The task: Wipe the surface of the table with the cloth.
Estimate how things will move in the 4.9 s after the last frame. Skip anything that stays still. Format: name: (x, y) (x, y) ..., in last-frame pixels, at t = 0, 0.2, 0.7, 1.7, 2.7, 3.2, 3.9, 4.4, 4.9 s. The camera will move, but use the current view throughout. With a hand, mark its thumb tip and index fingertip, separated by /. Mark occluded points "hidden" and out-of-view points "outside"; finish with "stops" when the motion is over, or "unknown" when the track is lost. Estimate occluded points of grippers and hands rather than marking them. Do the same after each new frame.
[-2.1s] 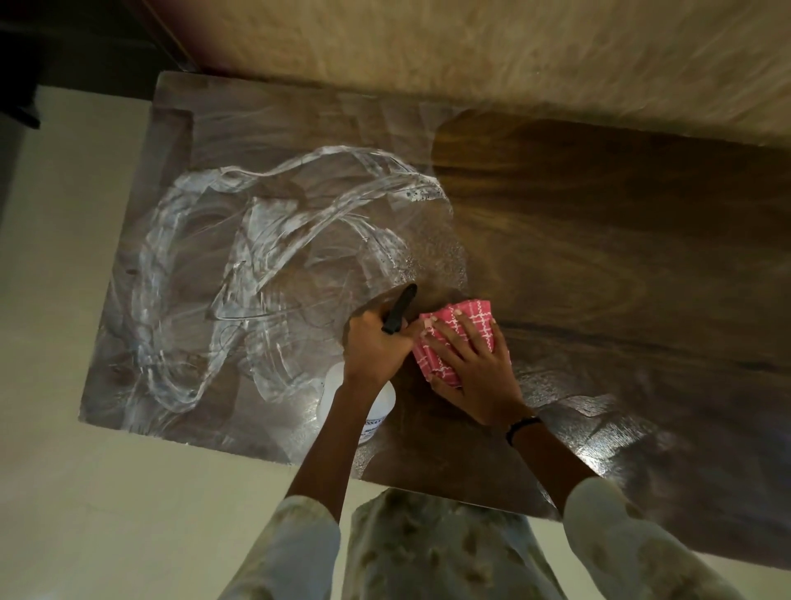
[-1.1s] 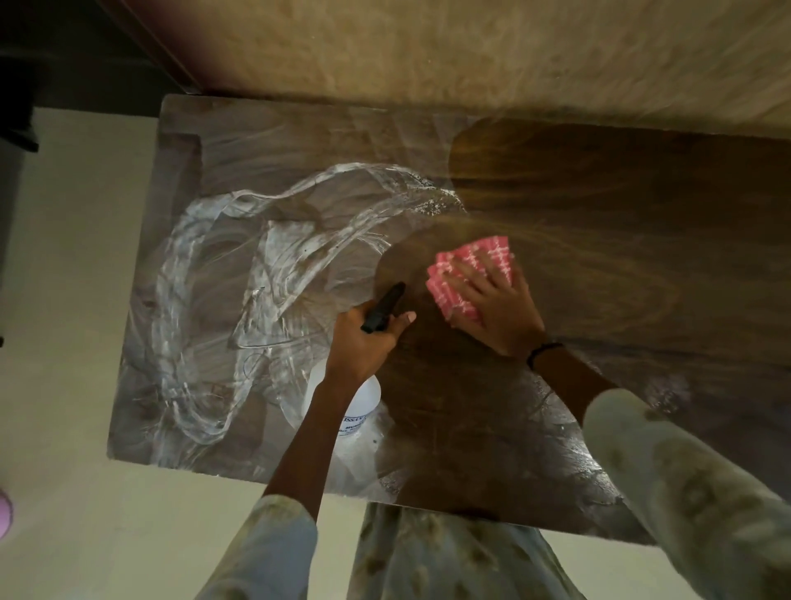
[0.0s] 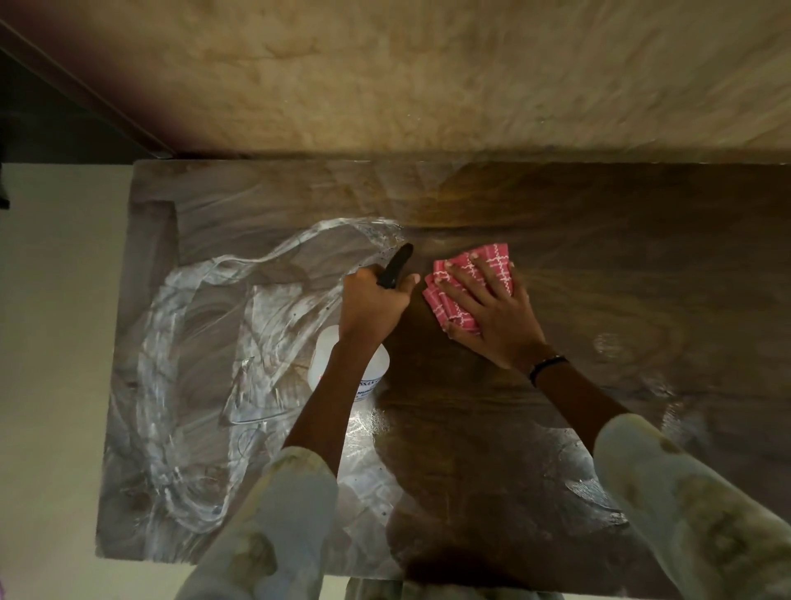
pink checked cloth: (468, 282) (473, 250) (406, 213) (402, 216) (355, 195) (318, 227) (330, 216) (225, 191) (238, 178)
white spray bottle with black nozzle: (368, 351) (356, 345) (340, 337) (283, 336) (226, 343) (229, 355) (183, 348) (135, 341) (117, 346)
left hand: (417, 276)/(398, 293) (407, 266)/(391, 282) (384, 261)/(365, 279) (318, 253)/(307, 267) (266, 259)/(248, 266) (265, 268)/(252, 281) (217, 256)/(191, 262) (164, 249)/(159, 238) (145, 255)/(135, 234)
right hand: (447, 325)/(446, 280) (452, 295)/(450, 251) (382, 261)/(381, 220) (380, 262)/(380, 216) (337, 237)/(336, 192) (305, 274)/(297, 231) (314, 262)/(308, 218) (199, 237)/(203, 196) (209, 218)/(216, 175)

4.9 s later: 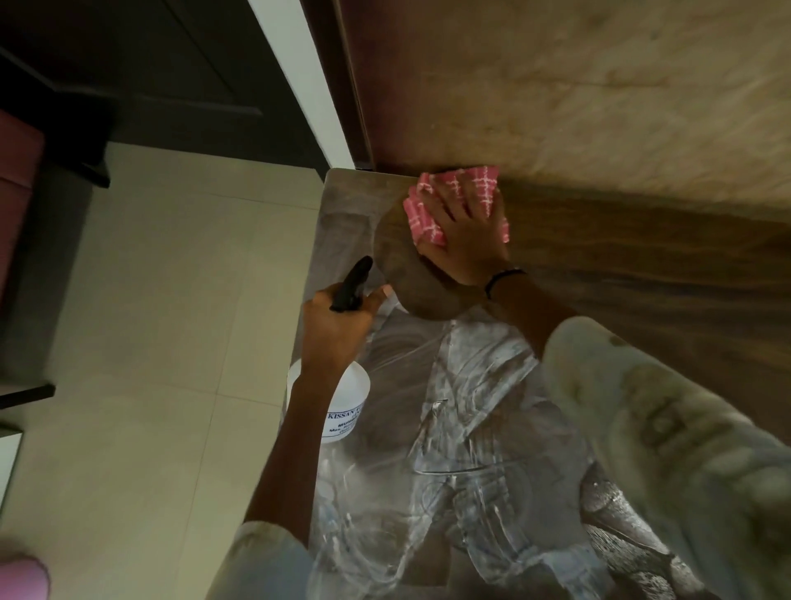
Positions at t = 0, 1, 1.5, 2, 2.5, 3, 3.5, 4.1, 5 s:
pink checked cloth: (455, 202) (391, 198) (369, 195) (391, 230) (415, 248) (320, 298) (352, 273) (487, 242) (570, 260)
white spray bottle with black nozzle: (344, 381) (300, 361) (277, 395) (297, 452) (297, 485) (275, 489) (300, 508) (390, 527) (467, 536)
left hand: (389, 282)/(367, 255) (342, 262)/(320, 277) (315, 296)/(296, 322) (355, 361)/(335, 365) (334, 379)/(316, 401) (317, 387)/(290, 409) (344, 407)/(322, 428) (452, 431)/(430, 443) (516, 428)/(485, 462)
right hand: (417, 241)/(423, 194) (351, 234)/(363, 189) (328, 226)/(343, 180) (367, 274)/(368, 226) (386, 287)/(386, 241) (299, 349)/(290, 304) (323, 323)/(326, 279) (464, 285)/(459, 229) (536, 295)/(540, 241)

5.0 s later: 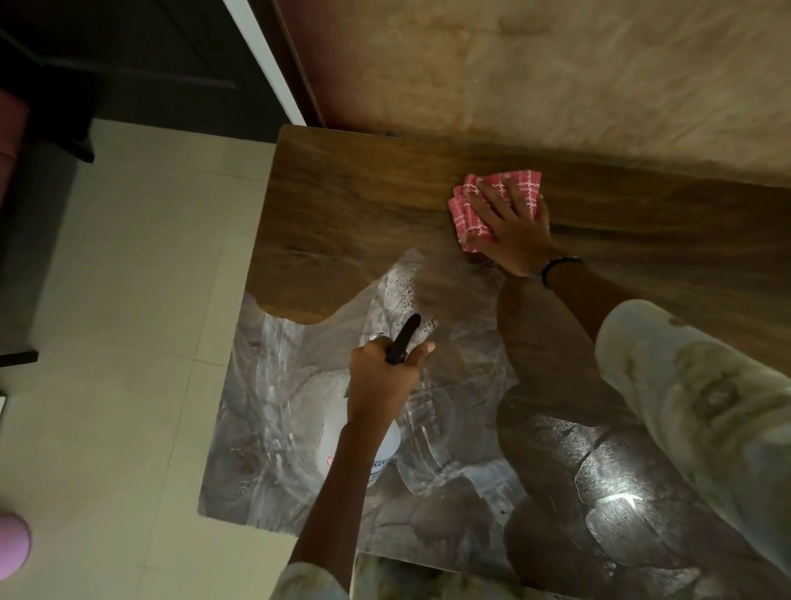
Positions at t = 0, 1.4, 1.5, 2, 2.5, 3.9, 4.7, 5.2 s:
pink checked cloth: (496, 205) (485, 294) (513, 269) (510, 305) (501, 314) (451, 341) (382, 361) (336, 337)
white spray bottle with black nozzle: (381, 432) (388, 451) (391, 458) (419, 515) (416, 544) (319, 533) (282, 511) (256, 509)
left hand: (432, 344)/(400, 370) (438, 367)/(416, 390) (443, 374)/(424, 396) (487, 435)/(457, 451) (464, 447)/(442, 472) (367, 429)/(336, 463) (335, 426)/(316, 433) (312, 420)/(285, 438)
right hand: (467, 239)/(470, 189) (463, 337)/(457, 296) (489, 308)/(487, 263) (484, 348)/(481, 302) (470, 353)/(469, 308) (420, 380)/(424, 334) (363, 411)/(354, 367) (311, 385)/(309, 344)

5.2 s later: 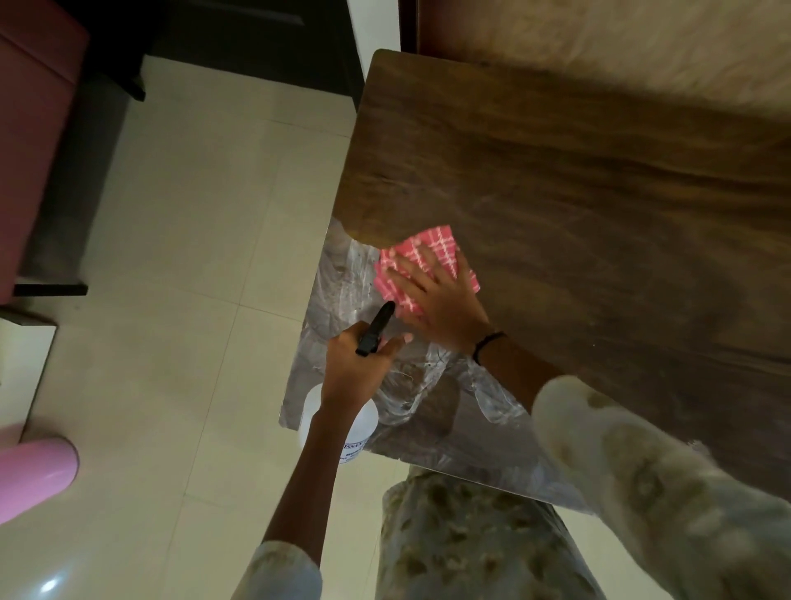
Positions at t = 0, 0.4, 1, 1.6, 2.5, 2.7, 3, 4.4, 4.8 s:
pink checked cloth: (424, 265) (477, 242) (415, 211) (400, 229) (439, 295) (441, 300) (417, 306) (394, 335) (350, 306)
white spray bottle with black nozzle: (356, 411) (343, 409) (320, 404) (310, 418) (349, 515) (349, 528) (335, 532) (305, 567) (281, 528)
left hand: (408, 335)/(382, 350) (383, 325)/(367, 345) (351, 315)/(338, 333) (343, 332)/(330, 353) (390, 419)/(374, 424) (392, 430)/(370, 451) (366, 428)/(344, 459) (314, 461)/(303, 492) (310, 433)/(299, 449)
right hand: (398, 308)/(394, 271) (446, 280)/(447, 237) (386, 249)/(387, 210) (379, 269)/(375, 230) (412, 334)/(412, 294) (416, 337)/(413, 298) (389, 344)/(388, 303) (371, 375)/(366, 332) (329, 351)/(325, 307)

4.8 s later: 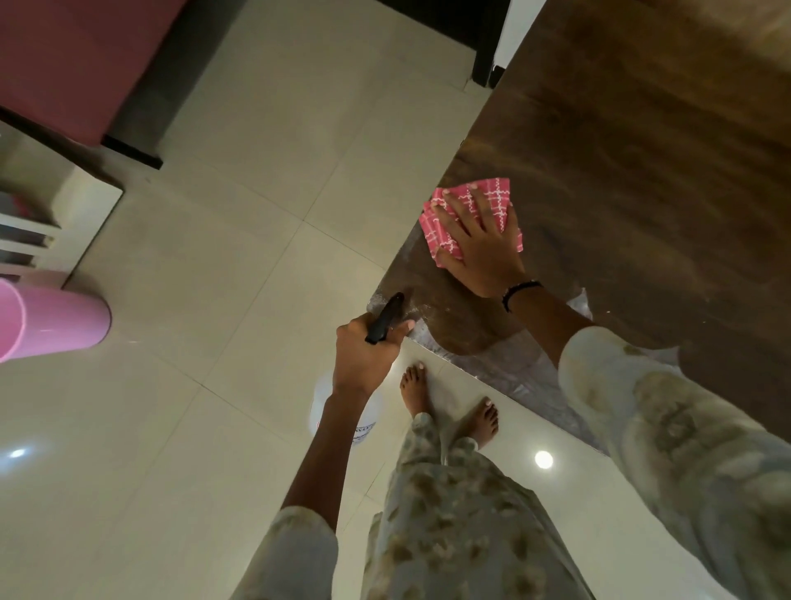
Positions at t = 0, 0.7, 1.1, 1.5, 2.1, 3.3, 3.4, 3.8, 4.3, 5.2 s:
pink checked cloth: (471, 216) (453, 257) (454, 305) (527, 260) (491, 313) (653, 473) (682, 487) (719, 476) (695, 372) (570, 330)
white spray bottle with black nozzle: (361, 400) (348, 407) (379, 434) (444, 483) (429, 470) (523, 505) (537, 506) (557, 500) (537, 466) (488, 402)
left hand: (411, 320)/(391, 335) (396, 330)/(371, 349) (429, 361)/(404, 378) (520, 428)/(488, 441) (481, 398)/(454, 416) (612, 473)/(581, 475) (631, 484)/(598, 484) (649, 463)/(608, 462) (622, 401)/(581, 399) (558, 345)/(528, 354)
right hand: (437, 255)/(441, 214) (427, 292)/(424, 257) (432, 348)/(420, 313) (507, 304)/(500, 263) (467, 354)/(459, 316) (622, 513)/(615, 467) (649, 525)/(644, 479) (680, 506)/(682, 456) (647, 395)/(657, 350) (530, 363)/(534, 325)

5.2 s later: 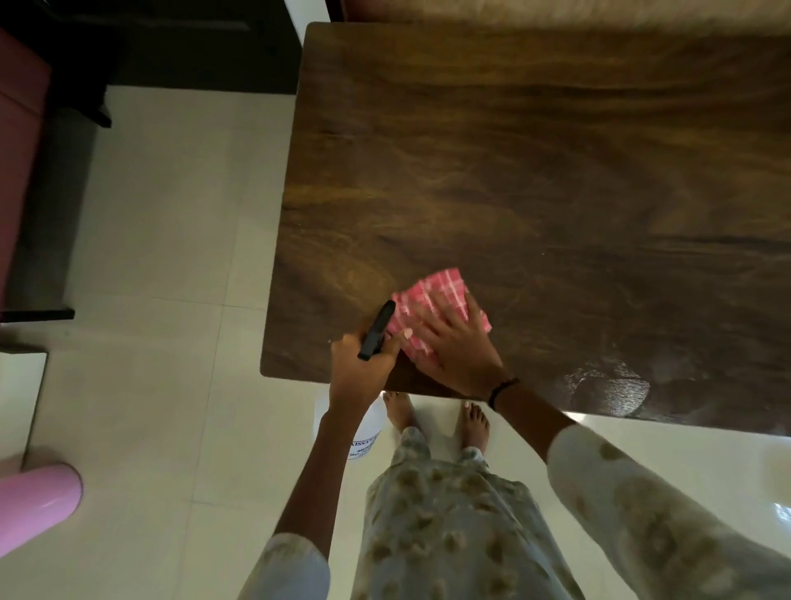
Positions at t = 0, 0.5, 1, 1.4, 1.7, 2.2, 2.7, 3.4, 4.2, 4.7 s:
pink checked cloth: (435, 309) (404, 355) (314, 279) (321, 162) (332, 94) (514, 88) (498, 202) (669, 322) (358, 317) (346, 326)
white spray bottle with black nozzle: (367, 409) (294, 403) (248, 344) (265, 248) (282, 205) (375, 211) (494, 306) (543, 394) (261, 355) hidden
left hand: (406, 333)/(391, 351) (333, 325)/(320, 338) (279, 268)/(273, 280) (296, 169)/(287, 172) (311, 123)/(304, 131) (414, 135)/(403, 151) (516, 235)/(512, 249) (568, 315)/(557, 325) (276, 302)/(256, 294) unknown
right hand: (412, 354)/(406, 318) (383, 406)/(367, 364) (287, 332)/(285, 307) (298, 206)/(298, 184) (304, 131)/(305, 98) (479, 106)/(492, 72) (471, 239)/(463, 206) (626, 340)/(642, 300) (320, 345)/(330, 304) (296, 344)/(323, 309)

